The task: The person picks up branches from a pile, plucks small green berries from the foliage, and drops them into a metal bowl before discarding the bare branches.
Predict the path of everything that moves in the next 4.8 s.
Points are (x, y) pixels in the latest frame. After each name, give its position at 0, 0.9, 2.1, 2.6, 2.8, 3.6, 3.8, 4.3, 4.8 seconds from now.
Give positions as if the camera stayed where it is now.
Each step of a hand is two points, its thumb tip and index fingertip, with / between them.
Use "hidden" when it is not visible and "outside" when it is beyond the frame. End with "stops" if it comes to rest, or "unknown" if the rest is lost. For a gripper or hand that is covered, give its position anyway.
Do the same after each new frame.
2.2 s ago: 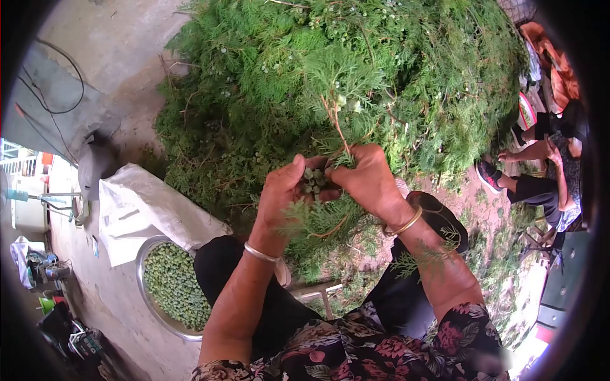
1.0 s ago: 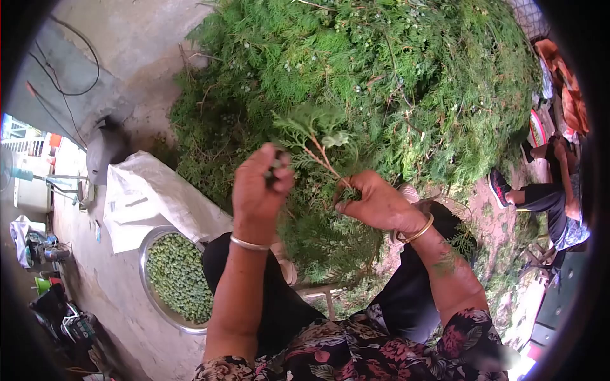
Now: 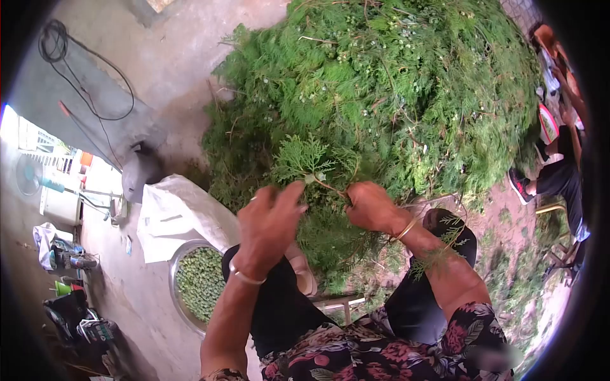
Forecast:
green cypress branch: (334, 195) (384, 172) (312, 229) hidden hidden hidden hidden hidden hidden
green cypress branch: hidden hidden hidden hidden hidden (339, 234) (347, 221) (341, 205) (334, 204)
left hand: (297, 206)/(290, 186) (169, 259)/(159, 246) (316, 260)/(316, 254) (282, 261)/(286, 261) (271, 238)/(274, 237) (346, 254)/(347, 255) (353, 243)/(353, 243) (357, 207)/(358, 198) (299, 219)/(298, 212)
right hand: (352, 207)/(356, 205) (383, 162)/(383, 164) (331, 289)/(344, 283) unknown

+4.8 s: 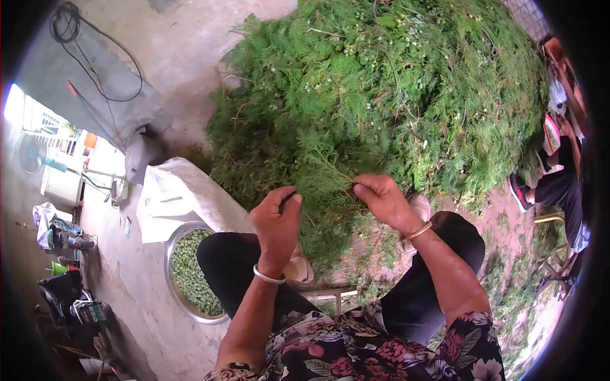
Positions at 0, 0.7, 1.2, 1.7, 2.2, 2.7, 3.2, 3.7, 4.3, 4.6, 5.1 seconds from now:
green cypress branch: (330, 186) (341, 190) (349, 197) (360, 186) (379, 177) (367, 181) (373, 187) (367, 200) (376, 195) (421, 165) (422, 171)
handful of small green berries: hidden hidden hidden hidden hidden hidden (290, 230) (321, 202) (229, 237) (199, 247) hidden
left hand: (294, 196)/(294, 190) (303, 219)/(304, 222) (325, 230)/(323, 224) (318, 226)/(320, 226) (305, 239)/(307, 240) (360, 220)/(357, 234) (286, 208)/(297, 214) (332, 202)/(337, 192) (320, 228)/(323, 227) (192, 246)/(196, 245) (189, 282)/(188, 278)
right hand: (356, 188)/(354, 191) (371, 167)/(374, 177) (369, 171)/(377, 179) (387, 155)/(392, 166) (404, 146)/(410, 157) (395, 152)/(398, 159) (406, 157)/(408, 160) (390, 172)/(394, 173) (398, 156)/(404, 163) (421, 157)/(419, 162) (432, 201)/(432, 185)

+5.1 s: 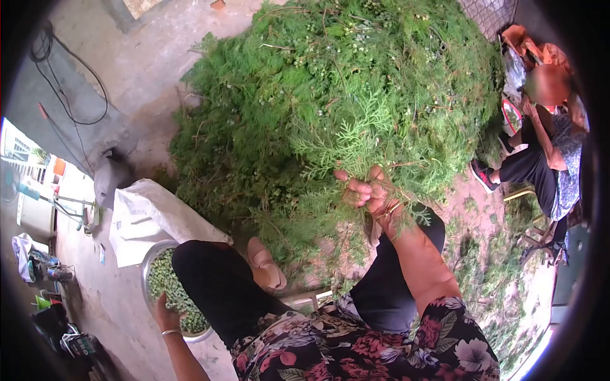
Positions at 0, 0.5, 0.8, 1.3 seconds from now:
green cypress branch: (364, 160) (369, 172) (437, 156) hidden
left hand: (167, 298)/(165, 295) (158, 265)/(158, 261) (196, 248)/(198, 245) (217, 217)/(220, 215)
right hand: (377, 186)/(375, 172) (377, 189)/(349, 179) (436, 172)/(427, 177) (508, 320)/(509, 322)

